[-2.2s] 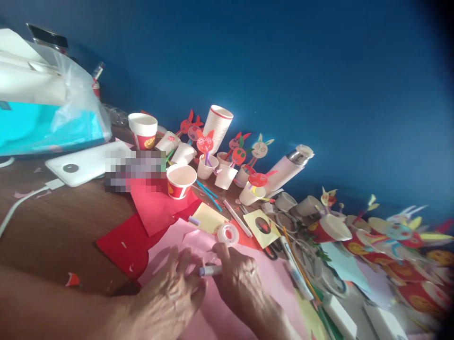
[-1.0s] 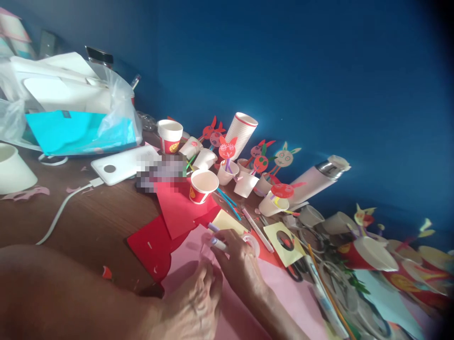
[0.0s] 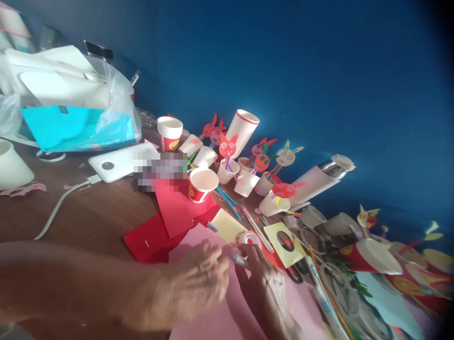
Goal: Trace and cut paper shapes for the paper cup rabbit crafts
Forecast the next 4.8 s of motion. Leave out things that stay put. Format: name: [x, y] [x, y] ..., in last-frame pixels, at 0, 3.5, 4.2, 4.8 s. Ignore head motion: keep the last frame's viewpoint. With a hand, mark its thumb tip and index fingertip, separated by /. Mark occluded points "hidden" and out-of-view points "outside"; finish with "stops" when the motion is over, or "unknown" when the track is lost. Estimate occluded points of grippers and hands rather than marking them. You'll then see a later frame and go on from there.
white marker pen: [239, 260] [231, 260] [219, 257] [258, 242]
scalloped pink paper template: [231, 310] [223, 313] [221, 318] [234, 318]
large pink paper sheet: [195, 326] [179, 333] outside outside
left hand: [213, 281]/[217, 275] [205, 274]/[210, 287] [211, 262]/[214, 265] [211, 260]/[210, 260]
right hand: [242, 258]/[237, 248] [222, 268]/[220, 263] [213, 264]/[213, 251] [249, 248]/[244, 250]

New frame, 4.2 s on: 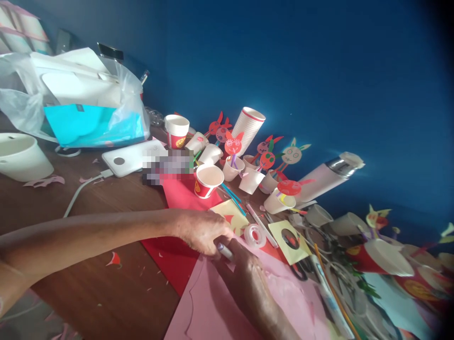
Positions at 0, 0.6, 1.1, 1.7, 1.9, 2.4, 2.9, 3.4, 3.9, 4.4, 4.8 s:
white marker pen: [224, 250] [263, 236] [260, 237] [256, 239] [270, 243] [246, 274] [242, 280] [236, 297] [231, 298] [227, 296] [294, 282]
scalloped pink paper template: [226, 307] [239, 307] [239, 307] [239, 315] [240, 318] [237, 319] [233, 321] [226, 324] [222, 327] [220, 329] [237, 312]
right hand: [218, 256]/[219, 245] [254, 241]/[249, 243] unknown

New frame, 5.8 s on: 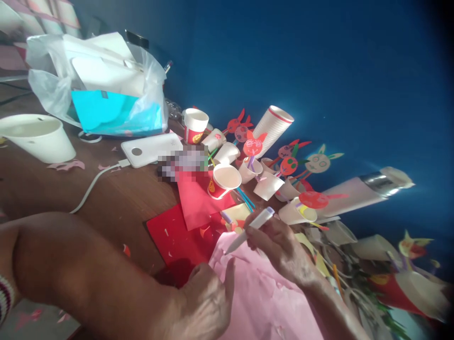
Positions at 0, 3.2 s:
white marker pen: [250, 230] [291, 278]
right hand: [247, 228]/[246, 234] [291, 275]/[285, 277]

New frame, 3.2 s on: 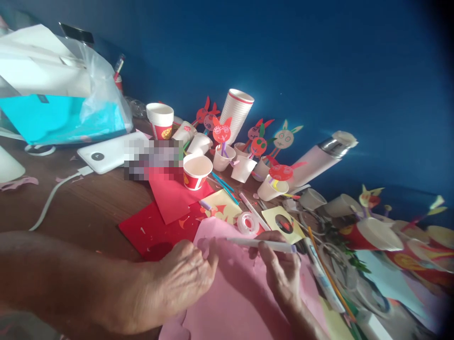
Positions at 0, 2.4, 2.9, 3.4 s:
white marker pen: [261, 245] [237, 242] [235, 244] [233, 245]
scalloped pink paper template: [238, 297] [228, 294] [225, 297] [227, 299]
right hand: [261, 243]/[257, 245] [222, 251]/[222, 241] [221, 254]/[220, 242] [221, 256]/[218, 243]

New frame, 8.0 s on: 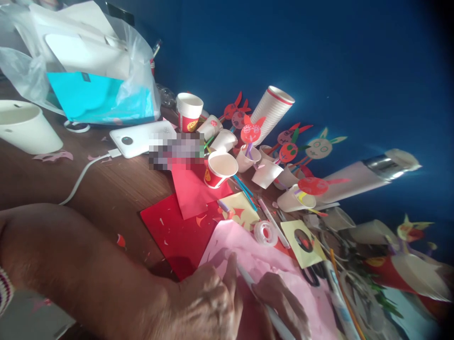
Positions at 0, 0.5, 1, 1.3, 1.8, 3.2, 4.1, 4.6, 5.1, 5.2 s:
white marker pen: [264, 302] [256, 309] [245, 315] [237, 319] [225, 326] [265, 318] [303, 257] [298, 242] [273, 222] [273, 222]
scalloped pink paper template: hidden hidden [256, 272] [267, 276] [250, 282] [245, 331] [248, 318] [247, 302] stops
right hand: [257, 307]/[253, 285] [248, 315]/[245, 292] unknown

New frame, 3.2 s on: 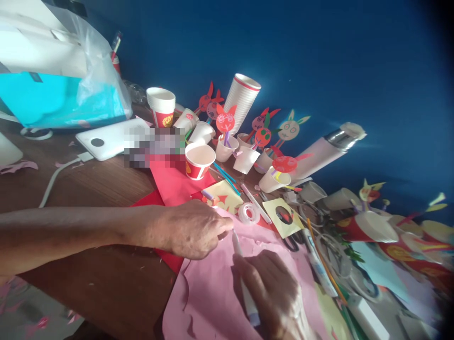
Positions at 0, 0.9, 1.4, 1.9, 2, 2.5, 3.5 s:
white marker pen: [245, 280] [279, 228] [275, 216] [255, 203] [255, 203] [255, 203] hidden
scalloped pink paper template: [226, 293] [232, 285] [230, 273] [230, 273] [230, 273] [230, 273] hidden
large pink paper sheet: [177, 302] [177, 302] [177, 302] [177, 302] [177, 302] [180, 277] hidden
left hand: [210, 232]/[218, 238] [214, 212]/[217, 215] [209, 197]/[219, 198] [221, 216]/[222, 216] [221, 222]/[221, 218] [213, 220]/[217, 221] unknown
right hand: [237, 270]/[231, 261] [259, 241]/[264, 222] [279, 230]/[283, 211] [282, 224]/[280, 215] [282, 224]/[279, 214] [283, 222]/[281, 215] [303, 243]/[297, 237]

